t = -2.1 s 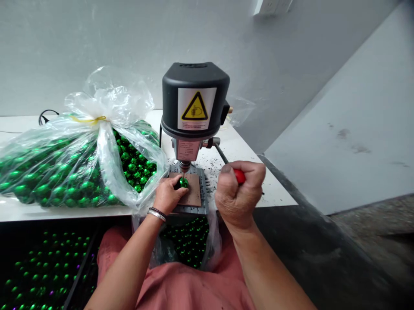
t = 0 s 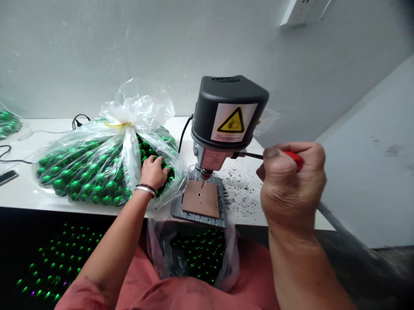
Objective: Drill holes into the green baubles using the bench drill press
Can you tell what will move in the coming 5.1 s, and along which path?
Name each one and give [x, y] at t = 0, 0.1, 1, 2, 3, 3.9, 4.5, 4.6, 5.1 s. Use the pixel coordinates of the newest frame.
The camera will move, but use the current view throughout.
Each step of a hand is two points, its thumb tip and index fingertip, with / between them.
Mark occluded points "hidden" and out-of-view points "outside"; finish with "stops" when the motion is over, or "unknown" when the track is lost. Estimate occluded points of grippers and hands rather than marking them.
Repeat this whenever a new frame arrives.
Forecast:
drill press feed lever with red knob: hidden [293, 159] [291, 162] [292, 166] [291, 170] [286, 176] [297, 111] [293, 106] [290, 104]
shiny green bauble: hidden hidden [165, 177] [190, 192] [200, 191] stops
left hand: [167, 168]/[163, 158] [172, 171]/[168, 161] [163, 168]/[167, 170] [198, 195]/[192, 187] [203, 197]/[201, 188] [204, 194]/[201, 192] [203, 192]/[202, 188] stops

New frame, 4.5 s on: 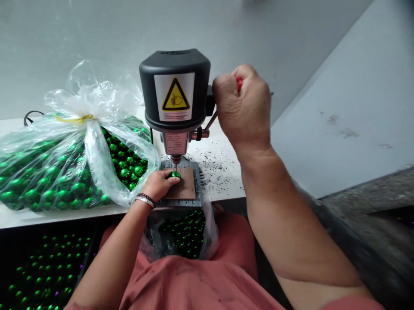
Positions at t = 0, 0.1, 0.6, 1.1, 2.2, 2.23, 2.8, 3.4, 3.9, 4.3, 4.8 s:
drill press feed lever with red knob: [239, 84] [236, 80] [235, 79] [235, 80] [228, 165] [228, 166] [236, 144] [235, 78] stops
shiny green bauble: [175, 177] [175, 176] [175, 176] [178, 178] [178, 178] [177, 178] [177, 178] [184, 222] hidden hidden hidden
shiny green bauble: hidden hidden hidden hidden hidden hidden hidden [158, 252] [173, 231] [171, 179] [178, 179]
left hand: [179, 179]/[179, 174] [178, 177]/[178, 173] [177, 177]/[177, 173] [180, 181]/[177, 178] [180, 182]/[177, 180] [180, 182]/[177, 180] [180, 183]/[177, 181] [158, 209]/[170, 219] [176, 233]/[176, 214] [174, 180]/[172, 175] [181, 183]/[180, 173]
right hand: [222, 72]/[233, 94] [220, 70]/[231, 90] [220, 70]/[231, 89] [217, 70]/[231, 88] [213, 158]/[217, 159] [213, 158]/[217, 159] [220, 135]/[224, 141] [221, 70]/[231, 88] [221, 68]/[227, 86] [220, 69]/[234, 86] [221, 66]/[234, 85]

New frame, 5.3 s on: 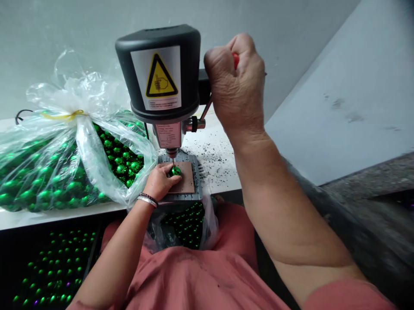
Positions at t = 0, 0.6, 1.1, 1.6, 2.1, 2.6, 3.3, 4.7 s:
drill press feed lever with red knob: [235, 61] [226, 151] [223, 159] [229, 141] [227, 59] [228, 59] stops
shiny green bauble: [175, 173] [175, 173] [175, 173] [174, 173] [164, 249] hidden hidden hidden
shiny green bauble: hidden hidden hidden hidden hidden [133, 160] [170, 180] [169, 172]
left hand: [179, 176]/[176, 166] [179, 177]/[177, 167] [179, 177]/[175, 166] [178, 176]/[174, 166] [134, 165]/[137, 158] [136, 164]/[134, 154] [173, 184]/[170, 173] [172, 174]/[170, 167]
right hand: [213, 48]/[228, 69] [211, 137]/[215, 144] [209, 148]/[212, 148] [213, 131]/[216, 135] [211, 52]/[217, 73] [208, 48]/[218, 70] [206, 49]/[220, 68] [206, 43]/[224, 67]

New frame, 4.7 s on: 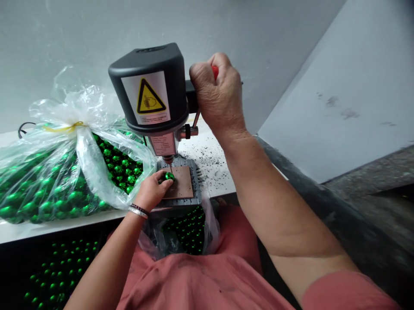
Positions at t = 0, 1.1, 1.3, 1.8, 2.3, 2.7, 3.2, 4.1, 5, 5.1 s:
drill press feed lever with red knob: [214, 72] [216, 157] [214, 164] [217, 88] [219, 83] [219, 86] [219, 87] [220, 91] [217, 158] [217, 157]
shiny green bauble: hidden hidden hidden hidden [157, 191] [163, 185] [163, 184] [171, 177] stops
left hand: [170, 180]/[169, 173] [176, 182]/[175, 172] [176, 182]/[176, 173] [174, 184]/[172, 177] [155, 172]/[163, 180] [169, 189]/[165, 173] [171, 185]/[169, 175] [176, 181]/[172, 170] [177, 182]/[174, 174] [177, 183]/[175, 174]
right hand: [192, 62]/[210, 82] [202, 148]/[206, 152] [201, 156]/[204, 158] [199, 76]/[209, 97] [197, 74]/[210, 91] [199, 74]/[211, 93] [197, 76]/[211, 95] [197, 81]/[213, 99] [201, 150]/[205, 154] [201, 152]/[205, 154]

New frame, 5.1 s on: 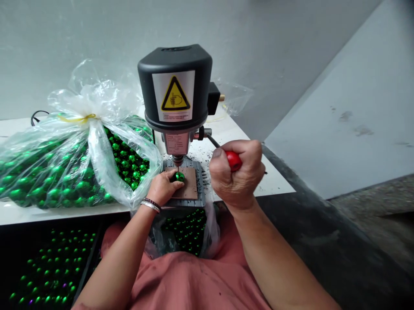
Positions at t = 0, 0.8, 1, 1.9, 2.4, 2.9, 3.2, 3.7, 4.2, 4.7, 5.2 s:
drill press feed lever with red knob: [233, 160] [244, 95] [237, 77] [238, 79] [239, 77] [239, 77] [238, 76] [239, 75] [244, 83] [233, 160] [224, 175]
shiny green bauble: [179, 177] [178, 179] [178, 188] hidden hidden hidden hidden hidden hidden hidden hidden
shiny green bauble: hidden hidden hidden hidden [143, 165] [171, 181] [173, 182] [177, 178] stops
left hand: [182, 183]/[181, 173] [182, 183]/[180, 173] [181, 195]/[181, 183] [151, 175]/[149, 167] [146, 165]/[144, 155] [177, 186]/[168, 174] [175, 185]/[173, 175] [178, 181]/[177, 172] [181, 181]/[179, 171] [181, 182]/[182, 172] [181, 182]/[182, 173]
right hand: [216, 154]/[221, 156] [224, 94]/[229, 111] [220, 64]/[229, 86] [220, 67]/[224, 85] [221, 64]/[226, 87] [217, 64]/[229, 85] [217, 65]/[232, 84] [217, 60]/[234, 82] [223, 69]/[235, 92] [216, 154]/[221, 154] [213, 169]/[216, 166]

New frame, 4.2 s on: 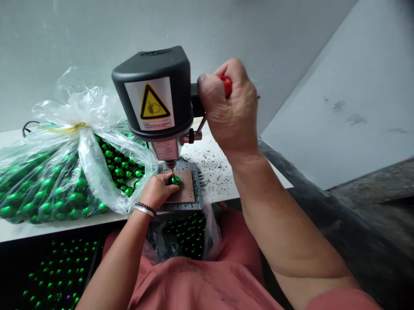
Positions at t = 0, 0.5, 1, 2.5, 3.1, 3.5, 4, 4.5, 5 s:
drill press feed lever with red knob: [225, 86] [221, 164] [215, 180] [228, 101] [228, 104] [228, 103] [229, 106] [222, 163] [219, 173]
shiny green bauble: hidden hidden hidden [156, 197] [160, 186] [169, 183] [175, 181] [173, 182] [171, 183]
left hand: [177, 185]/[175, 174] [177, 186]/[177, 176] [177, 186]/[177, 176] [164, 196]/[164, 182] [163, 184]/[163, 173] [173, 184]/[171, 176] [178, 185]/[178, 175] stops
right hand: [202, 73]/[218, 96] [205, 159]/[209, 160] [204, 174]/[206, 172] [207, 91]/[216, 106] [206, 93]/[216, 106] [205, 90]/[218, 108] [204, 95]/[218, 108] [205, 155]/[212, 159] [205, 167]/[208, 164]

